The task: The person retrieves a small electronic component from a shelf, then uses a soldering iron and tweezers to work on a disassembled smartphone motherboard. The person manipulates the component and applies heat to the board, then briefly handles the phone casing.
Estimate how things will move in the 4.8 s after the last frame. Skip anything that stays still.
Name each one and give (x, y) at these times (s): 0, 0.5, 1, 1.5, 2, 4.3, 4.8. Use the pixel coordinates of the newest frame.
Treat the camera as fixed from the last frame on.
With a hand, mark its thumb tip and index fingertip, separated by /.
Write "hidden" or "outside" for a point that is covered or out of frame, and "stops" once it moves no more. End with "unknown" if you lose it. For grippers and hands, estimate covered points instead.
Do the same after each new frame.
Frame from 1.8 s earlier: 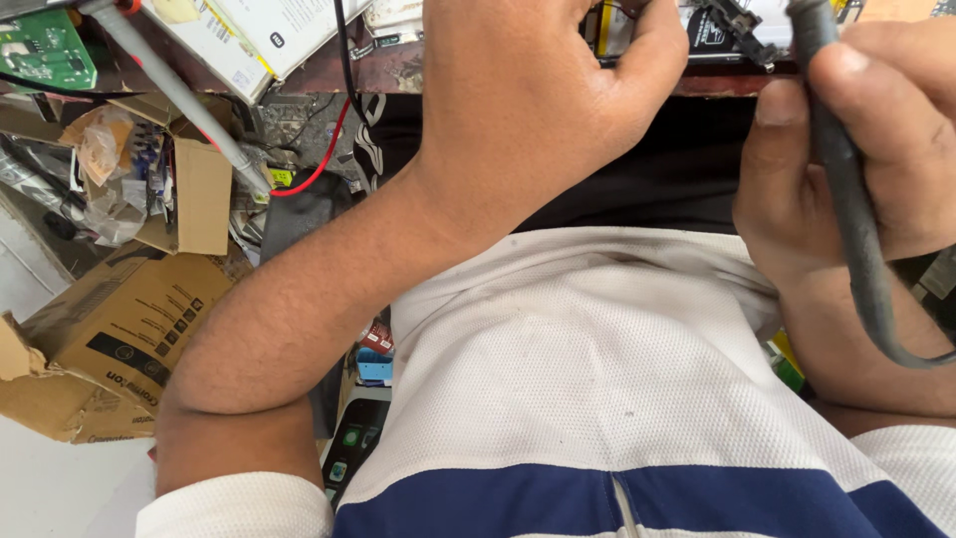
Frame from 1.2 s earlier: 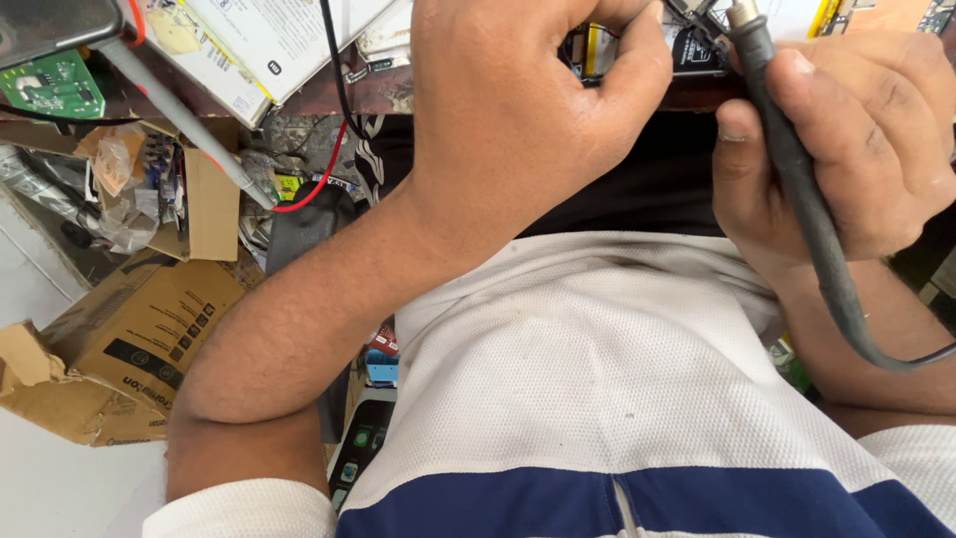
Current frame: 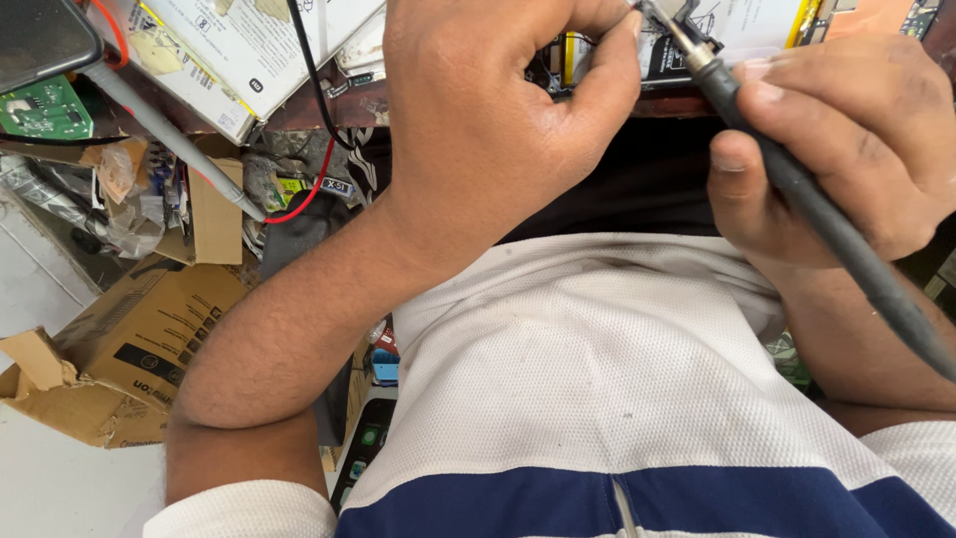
left hand: (614, 26)/(607, 44) (617, 32)/(615, 41) (616, 27)/(614, 37) (619, 27)/(615, 33) (621, 24)/(617, 22) (581, 33)/(579, 37) (584, 34)/(588, 40)

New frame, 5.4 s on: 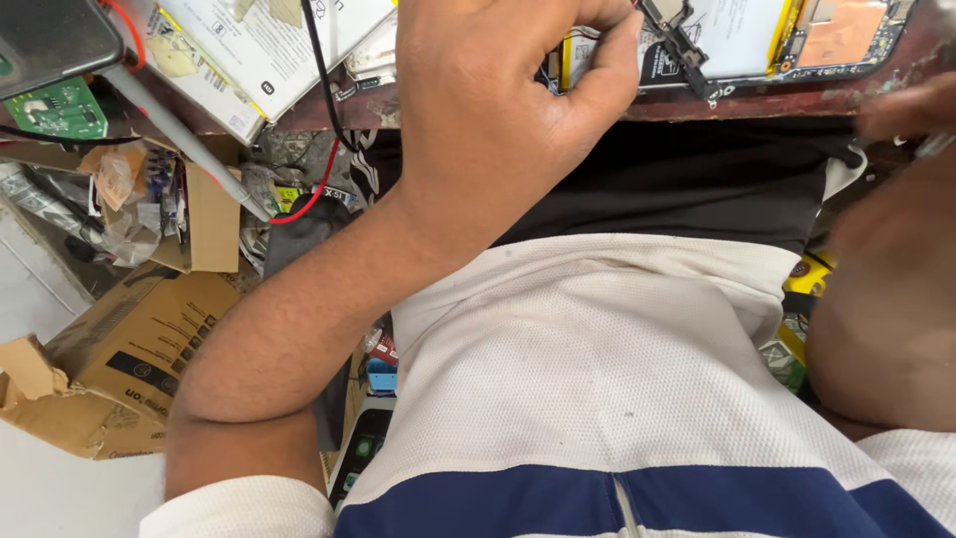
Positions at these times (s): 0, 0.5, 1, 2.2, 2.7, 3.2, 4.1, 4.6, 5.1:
smartphone with back removed: (727, 40) (727, 40) (727, 40) (727, 40) (727, 40) (727, 40) (718, 9) (680, 63) (618, 149)
black speaker module with silver plate: (674, 33) (675, 31) (676, 32) (663, 27) (663, 27) (663, 27) (663, 27) (614, 62) hidden
left hand: (626, 21)/(616, 34) (623, 26)/(619, 35) (618, 34)/(613, 44) (589, 26)/outside (630, 66)/outside (638, 84)/outside (644, 54)/outside (603, 109)/outside (472, 173)/(580, 120)
right hand: (813, 107)/(896, 68) (746, 89)/(805, 56) (759, 97)/(817, 68) unknown

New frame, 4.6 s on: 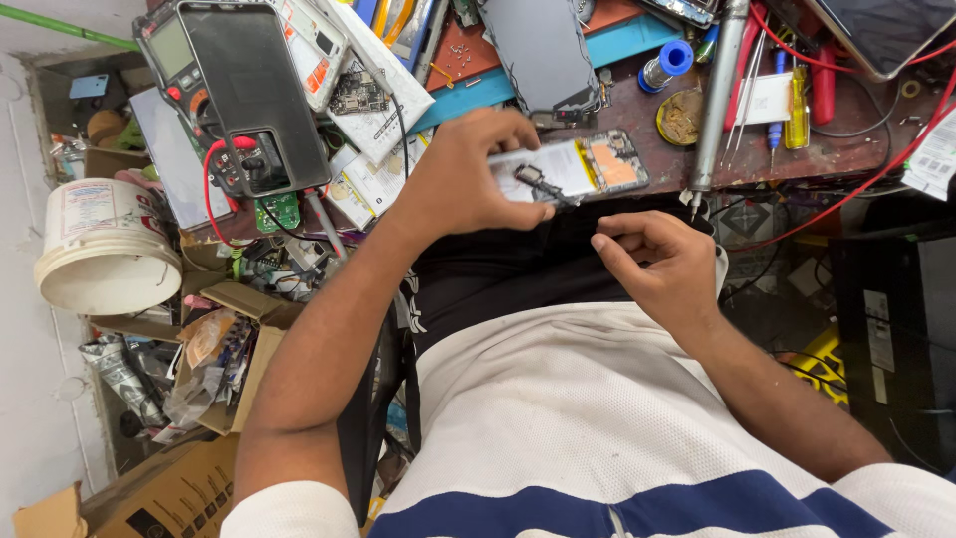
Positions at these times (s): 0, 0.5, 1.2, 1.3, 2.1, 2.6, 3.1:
smartphone with back removed: (559, 172) (533, 197) (464, 198) (455, 201) (471, 201) (466, 184) (457, 194)
left hand: (543, 212)/(527, 148) (474, 231)/(532, 218) (405, 245)/(505, 235) (394, 249)/(505, 231) (419, 255)/(521, 224) (436, 228)/(521, 222) (433, 217)/(514, 206)
right hand: (603, 240)/(605, 224) (597, 261)/(596, 244) (513, 272)/(550, 216) (543, 261)/(549, 195) (551, 253)/(534, 200) (512, 323)/(515, 265) (552, 263)/(566, 183)

